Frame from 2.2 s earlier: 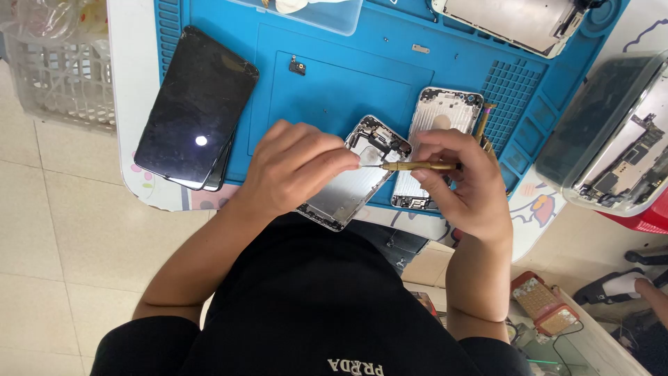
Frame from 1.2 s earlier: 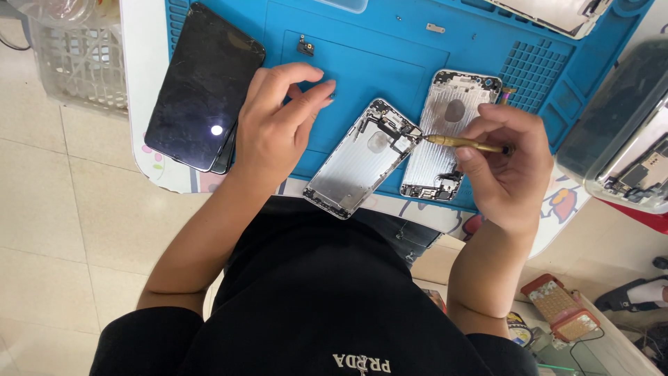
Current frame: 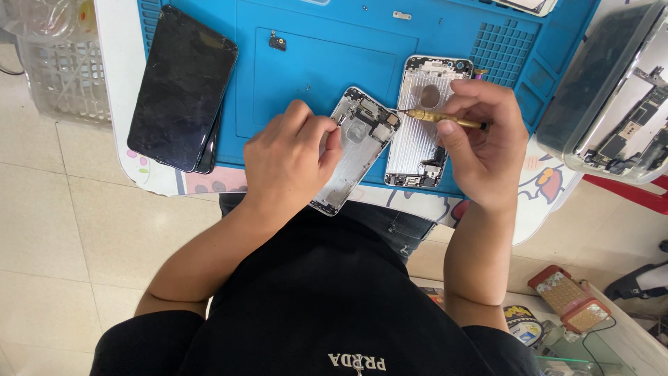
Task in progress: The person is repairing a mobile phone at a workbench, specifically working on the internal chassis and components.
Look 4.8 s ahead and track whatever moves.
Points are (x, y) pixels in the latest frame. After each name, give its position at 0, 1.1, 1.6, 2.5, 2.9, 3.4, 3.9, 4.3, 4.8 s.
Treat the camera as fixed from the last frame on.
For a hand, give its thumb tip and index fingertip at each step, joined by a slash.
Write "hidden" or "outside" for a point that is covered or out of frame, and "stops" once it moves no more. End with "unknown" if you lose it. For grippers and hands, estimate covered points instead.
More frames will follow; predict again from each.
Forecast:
brass screwdriver: (440, 117) (509, 98) (501, 87) (504, 99) stops
black flex cable: (343, 119) (379, 138) (389, 163) (436, 166) (483, 167) (490, 165) stops
left hand: (335, 130)/(327, 135) (356, 145)/(350, 141) (373, 169)/(367, 159) (354, 174)/(349, 164) (360, 162)/(363, 146) (355, 151)/(359, 138) (310, 171)/(308, 167) (305, 163)/(311, 161) (308, 165)/(314, 163)
right hand: (441, 120)/(460, 95) (515, 106)/(522, 99) (506, 115)/(505, 99) (459, 171)/(465, 166) (496, 168)/(504, 163) (507, 179)/(523, 170) (364, 132)/(363, 121) (344, 127)/(352, 118) (341, 131)/(351, 123)

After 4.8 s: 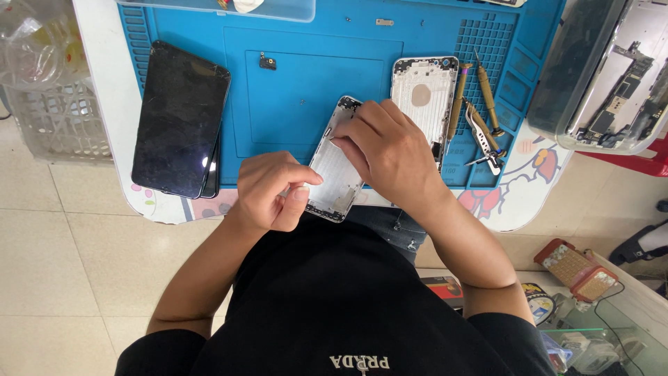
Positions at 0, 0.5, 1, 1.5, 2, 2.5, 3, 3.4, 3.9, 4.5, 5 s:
ribbed silver phone housing: (423, 104) (423, 104) (423, 104) (435, 130) (433, 131) (439, 144) (427, 176) (422, 178) (402, 166) (369, 171) (363, 206)
tiny metal side button: hidden (393, 136) (446, 183) (484, 184) (483, 191) (514, 175) (513, 126) (512, 129) (488, 125) (443, 149) (414, 159)
left hand: (307, 182)/(313, 178) (330, 181)/(324, 168) (429, 240)/(444, 179) (434, 238)/(441, 191) (419, 202)/(431, 177) (398, 211)/(408, 190) (373, 212)/(380, 197) (361, 201)/(370, 180) (338, 179)/(351, 155) (391, 223)/(280, 119) (367, 256)/(310, 153)
right hand: (335, 144)/(344, 136) (388, 147)/(396, 141) (453, 181)/(454, 179) (480, 181)/(479, 179) (484, 188)/(482, 184) (515, 171)/(514, 167) (527, 127)/(518, 122) (521, 128)/(505, 131) (493, 130)/(481, 133) (465, 143)/(461, 146) (420, 160)/(432, 150)

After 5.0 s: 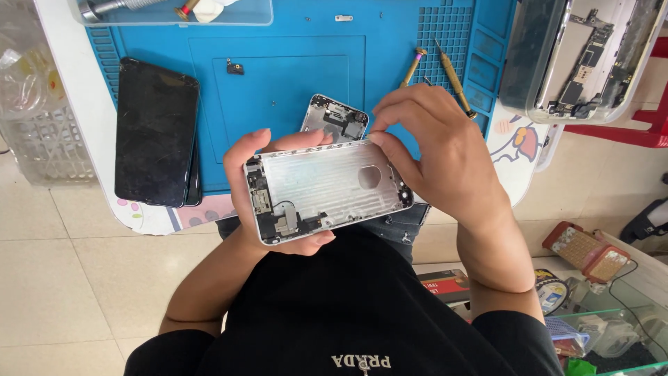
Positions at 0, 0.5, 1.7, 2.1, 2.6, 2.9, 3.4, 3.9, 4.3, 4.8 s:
ribbed silver phone housing: (328, 190) (323, 198) (315, 205) (307, 198) (299, 195) (264, 216) (256, 208) (259, 205) (262, 206) (266, 205)
tiny metal side button: (367, 137) (362, 145) (348, 150) (348, 162) (336, 160) hidden hidden hidden hidden hidden
left hand: (331, 237)/(261, 138) (334, 246)/(258, 158) (321, 253)/(250, 160) (297, 240)/(245, 134) (288, 235)/(243, 139) (246, 253)/(205, 160) (245, 247)/(191, 160) (247, 243)/(194, 158) (253, 243)/(196, 160) (259, 239)/(198, 160)
right hand: (375, 137)/(382, 125) (368, 151)/(376, 138) (358, 146)/(359, 137) (363, 164)/(360, 158) (348, 162)/(346, 153) (322, 137)/(321, 128) (296, 131)/(296, 124) (302, 125)/(305, 118) (305, 129)/(303, 121) (314, 151)/(314, 144)

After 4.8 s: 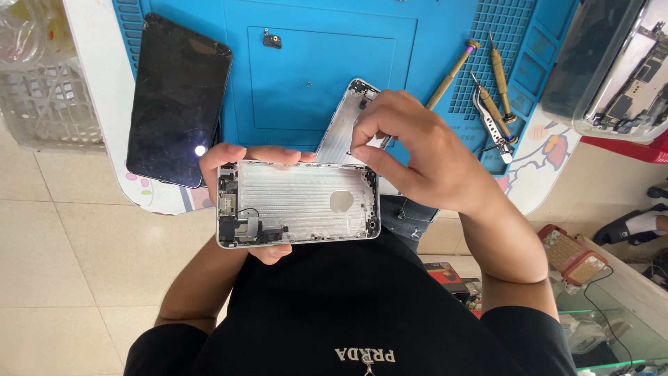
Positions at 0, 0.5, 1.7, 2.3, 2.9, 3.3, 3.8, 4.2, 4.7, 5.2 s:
tiny metal side button: (350, 154) (339, 176) (331, 168) hidden hidden hidden hidden hidden hidden hidden
left hand: (292, 241)/(233, 149) (301, 245)/(244, 151) (302, 245)/(242, 153) (304, 243)/(243, 148) (307, 239)/(248, 147) (300, 241)/(241, 144) (301, 241)/(242, 146) (305, 240)/(246, 144) (307, 236)/(246, 143) (301, 240)/(242, 142)
right hand: (361, 152)/(364, 145) (348, 182)/(349, 172) (344, 174)/(341, 166) (346, 169)/(343, 162) (347, 179)/(337, 153) (353, 174)/(335, 150) (348, 172)/(340, 151) (351, 171)/(339, 150) (355, 166)/(339, 151) (343, 167)/(337, 157)

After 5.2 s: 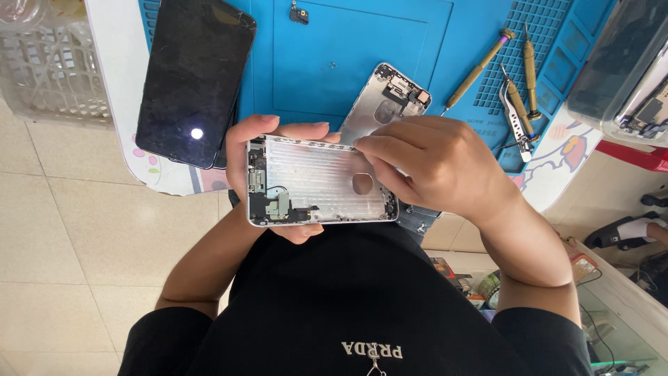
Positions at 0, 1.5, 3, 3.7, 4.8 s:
ribbed silver phone housing: (323, 182) (322, 179) (323, 183) (379, 199) (441, 223)
left hand: (321, 230)/(266, 122) (315, 219)/(264, 109) (314, 222)/(267, 113) (371, 250)/(325, 137) (391, 256)/(410, 173)
right hand: (369, 156)/(365, 145) (379, 153)/(371, 143) (374, 159)/(375, 152) (490, 176)/(464, 152) (514, 215)/(487, 184)

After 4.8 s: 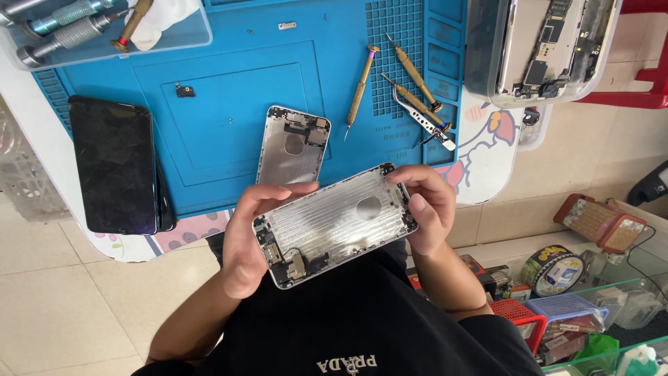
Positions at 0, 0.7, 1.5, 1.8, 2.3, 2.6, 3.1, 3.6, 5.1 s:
ribbed silver phone housing: (335, 225) (310, 211) (315, 209) (316, 210) (320, 207) (328, 218) (330, 228) (323, 236) (322, 235)
black flex cable: (435, 134) (435, 134) (425, 134) (427, 133) (389, 194) (356, 179) (353, 176) (353, 190) (357, 189)
left hand: (247, 266)/(287, 189) (253, 233)/(289, 174) (263, 229)/(299, 173) (267, 227)/(302, 173) (280, 228)/(304, 171) (297, 241)/(316, 182) (299, 244)/(322, 192) (287, 233)/(318, 199) (288, 246)/(314, 201)
right hand: (419, 199)/(398, 176) (448, 140)/(457, 135) (443, 135)/(440, 131) (440, 132)/(443, 129) (396, 190)/(400, 182) (365, 179)/(364, 170) (359, 169)/(358, 160) (357, 188)/(354, 181) (362, 185)/(356, 173)

